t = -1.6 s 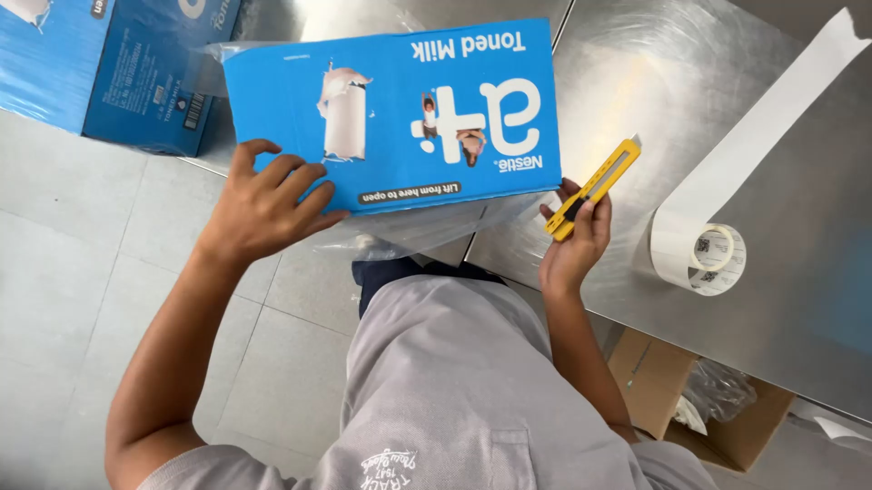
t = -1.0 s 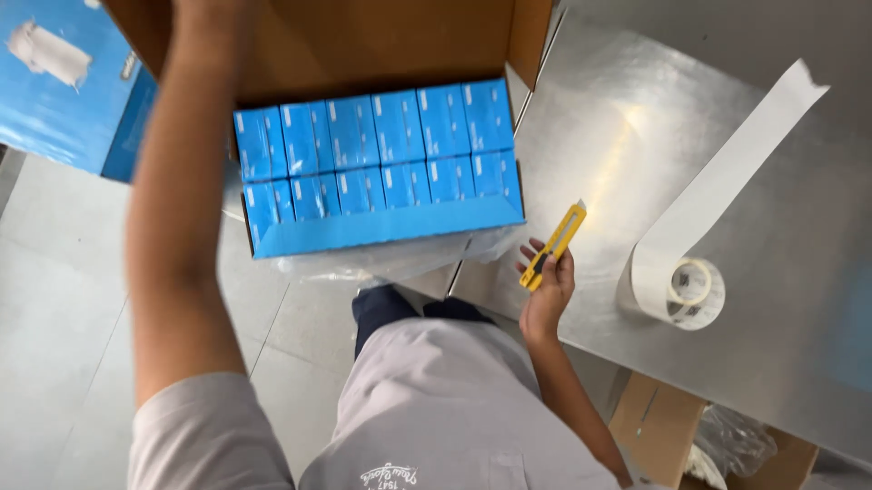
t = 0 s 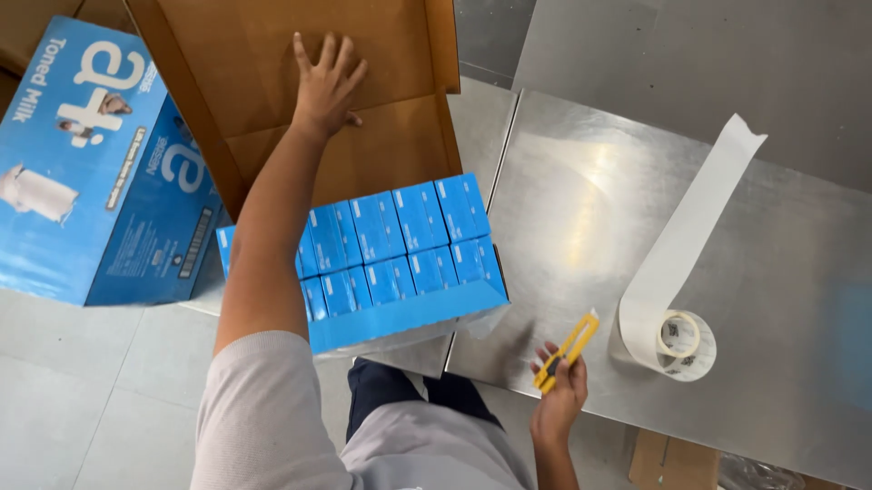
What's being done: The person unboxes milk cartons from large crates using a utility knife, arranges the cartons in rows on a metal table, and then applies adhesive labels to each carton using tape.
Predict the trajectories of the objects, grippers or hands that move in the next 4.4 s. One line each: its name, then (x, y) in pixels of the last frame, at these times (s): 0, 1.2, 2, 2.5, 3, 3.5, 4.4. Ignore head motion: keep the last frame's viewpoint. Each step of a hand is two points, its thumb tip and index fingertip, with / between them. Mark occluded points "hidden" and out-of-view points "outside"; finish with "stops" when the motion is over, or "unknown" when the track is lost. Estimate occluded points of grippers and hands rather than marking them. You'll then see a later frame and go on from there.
blue cardboard milk case with hinged lid: (352, 231) (333, 341) (333, 341) (328, 355) (348, 279) (363, 258) (430, 249)
yellow utility knife: (567, 353) (184, 326) (175, 234) (68, 187) stops
small blue milk carton: (223, 465) (223, 465) (223, 465) (223, 465) (237, 373) (237, 324) (355, 137)
clear plastic wrap: (416, 338) (416, 338) (416, 338) (157, 478) (259, 419) (335, 376) (190, 284)
left hand: (359, 118)/(363, 56) (250, 469)/(232, 462) (158, 475)/(146, 467) (278, 450)/(248, 411) (269, 420)/(266, 394) (306, 355)/(277, 355) (284, 174)/(312, 168)
right hand: (564, 359)/(565, 342) (201, 290)/(229, 311) (190, 230)/(198, 215) (393, 222)/(409, 205) (468, 183)/(464, 179) (460, 184)/(456, 196) (461, 363)/(448, 369)

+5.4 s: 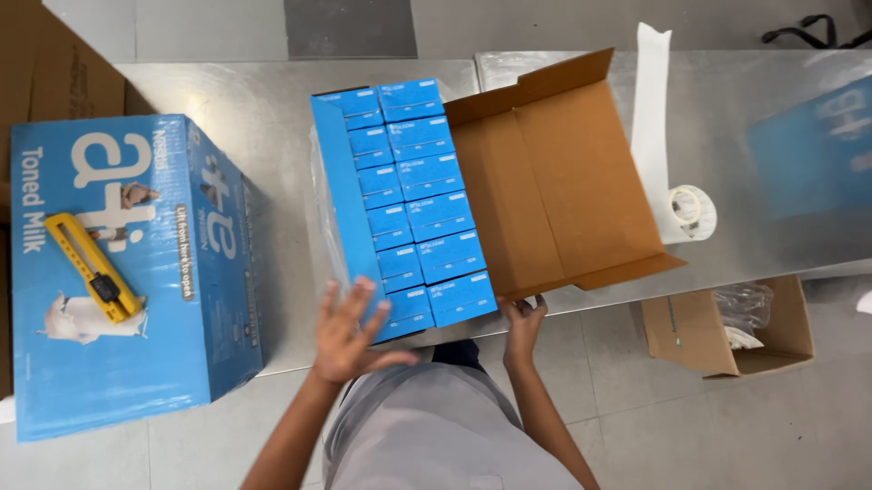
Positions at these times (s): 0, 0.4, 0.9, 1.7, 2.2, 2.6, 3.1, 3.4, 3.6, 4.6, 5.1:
blue cardboard milk case with hinged lid: (436, 201) (432, 201) (467, 163) (416, 198) (368, 222) (418, 212) (501, 182) (501, 178) (490, 180) (506, 189) (492, 207)
small blue milk carton: (358, 108) (358, 108) (391, 63) (349, 254) (331, 340) (397, 335) (413, 313) stops
left hand: (412, 348)/(387, 298) (297, 111)/(289, 95) (374, 72)/(350, 57) (302, 118)/(286, 91) (384, 381)/(365, 374) (483, 398)/(458, 400) (435, 219)/(395, 145) (422, 215)/(397, 157) (412, 217)/(386, 164) (439, 273)/(440, 213) (386, 231)/(369, 176)
right hand: (506, 296)/(519, 291) (516, 299)/(515, 296) (474, 300)/(503, 277) (473, 311)/(475, 283) (428, 60)/(418, 89) (488, 198)/(551, 158) (470, 239)/(476, 213) (488, 251)/(496, 223) (490, 245)/(505, 233) (498, 292)/(513, 249) (494, 251)/(495, 236)

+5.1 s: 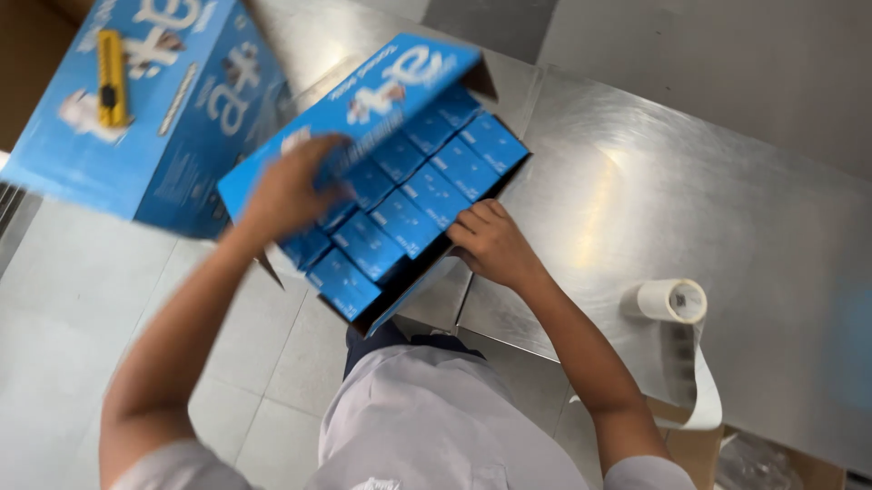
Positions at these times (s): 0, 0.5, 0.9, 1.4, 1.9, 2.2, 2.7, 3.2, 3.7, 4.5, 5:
blue cardboard milk case with hinged lid: (379, 180) (372, 210) (362, 237) (347, 231) (336, 197) (336, 197) (336, 197) (305, 157) (383, 181) (500, 219) (481, 217)
yellow utility knife: (112, 78) (112, 78) (112, 78) (112, 78) (129, 146) (234, 125) (483, 199) (533, 201) (581, 234) (592, 273) (585, 281)
small blue milk carton: (343, 284) (343, 284) (373, 330) (400, 323) hidden hidden hidden hidden hidden hidden hidden
left hand: (348, 197)/(343, 141) (279, 159)/(262, 161) (318, 235)/(306, 231) (310, 255)/(294, 254) (162, 174)/(123, 163) (264, 194)/(235, 155) (440, 231)/(435, 183) (408, 119)/(406, 102) (485, 199)/(480, 174) (524, 251)/(543, 241) (513, 210)/(527, 196)
right hand: (455, 252)/(453, 236) (458, 291)/(485, 226) (472, 281)/(463, 258) (481, 244)/(458, 241) (484, 231)/(493, 216) (472, 243)/(476, 223) (476, 222)/(455, 213) (535, 208)/(505, 222) (576, 237)/(547, 260) (589, 271)/(562, 287) (568, 283)/(556, 275)

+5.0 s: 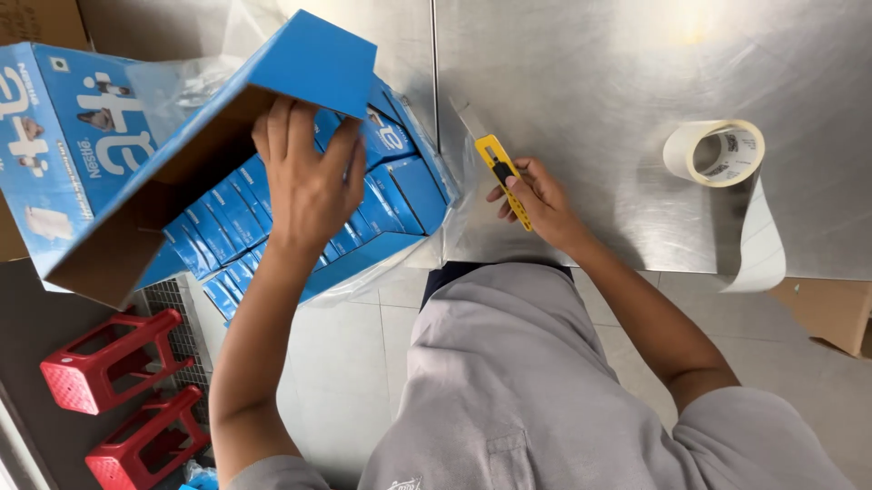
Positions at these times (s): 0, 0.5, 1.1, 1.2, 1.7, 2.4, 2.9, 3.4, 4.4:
blue cardboard milk case with hinged lid: (259, 184) (284, 175) (306, 172) (307, 172) (322, 174) (338, 177) (349, 176) (350, 173) (84, 258)
yellow utility knife: (503, 178) (488, 207) (487, 230) (487, 228) (483, 208) (488, 214) (512, 214) (540, 221) (2, 25)
left hand: (353, 137)/(354, 115) (408, 212)/(402, 113) (435, 207)/(434, 105) (437, 207)/(436, 106) (439, 196)/(437, 95) (440, 192)/(434, 86) (448, 195)/(435, 88) (450, 196)/(448, 97) (273, 317)/(236, 301)
right hand: (512, 177)/(501, 171) (488, 222)/(498, 215) (484, 249)/(503, 249) (487, 249)/(504, 248) (493, 245)/(499, 211) (494, 244)/(501, 216) (520, 243)/(526, 225) (543, 232)/(554, 236) (95, 124)/(18, 55)

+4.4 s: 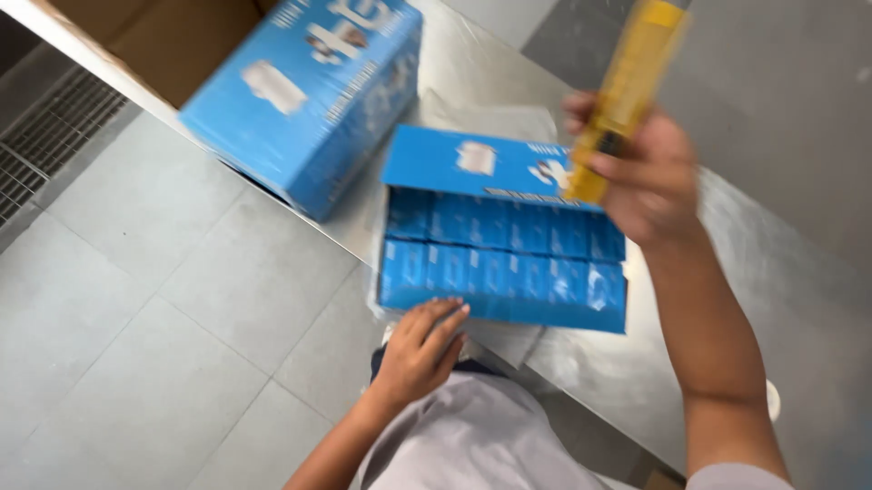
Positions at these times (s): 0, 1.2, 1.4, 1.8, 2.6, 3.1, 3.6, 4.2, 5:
blue cardboard milk case with hinged lid: (504, 231) (516, 240) (504, 256) (487, 262) (485, 250) (490, 273) (504, 294) (485, 172) (462, 178)
yellow utility knife: (625, 102) (359, 92) stops
left hand: (459, 335)/(462, 307) (440, 174)/(449, 150) (446, 155)/(453, 128) (407, 191)/(383, 149) (399, 238)/(409, 163) (392, 276)/(397, 192) (395, 297)/(393, 213) (437, 256)/(382, 204) (348, 233)/(332, 209)
right hand: (589, 172)/(593, 106) (490, 351)/(505, 330) (477, 405)/(499, 382) (464, 441)/(487, 422) (502, 419)/(553, 424) (538, 396)/(521, 346) (536, 351)/(521, 322) (566, 172)/(552, 179) (623, 254)/(633, 254)

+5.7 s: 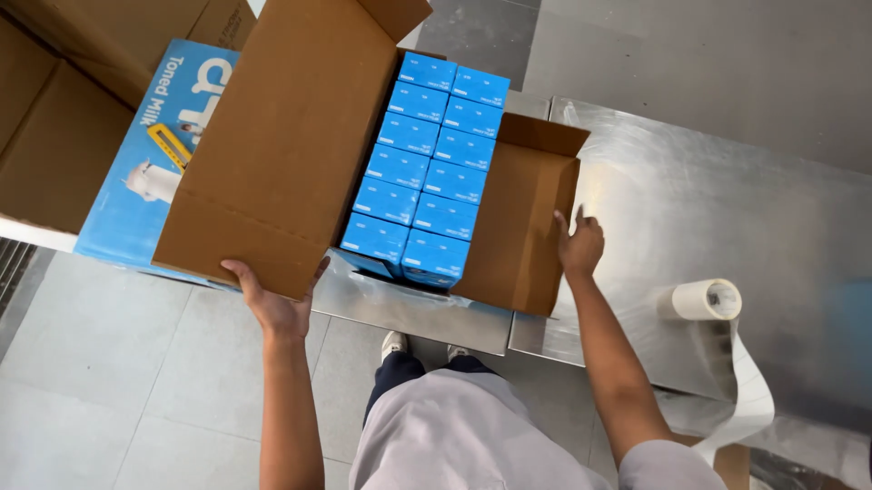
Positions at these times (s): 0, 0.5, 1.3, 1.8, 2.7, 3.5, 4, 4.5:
blue cardboard milk case with hinged lid: (409, 184) (400, 148) stops
roll of white labels: (706, 301) (706, 301) (755, 287) (709, 246) (731, 287) (773, 314) stops
small blue milk carton: (435, 257) (435, 257) (435, 257) (435, 257) (435, 257) (435, 257) (484, 228) (491, 247)
left hand: (222, 264)/(257, 226) (252, 274)/(236, 257) (424, 246)/(399, 226) (431, 217)/(418, 193) unknown
right hand: (561, 213)/(579, 208) (620, 249)/(633, 249) (703, 303)/(753, 288) (703, 264)/(711, 251) (729, 288)/(716, 269) (574, 233)/(567, 203) (502, 265)/(525, 230) (521, 280)/(518, 243)

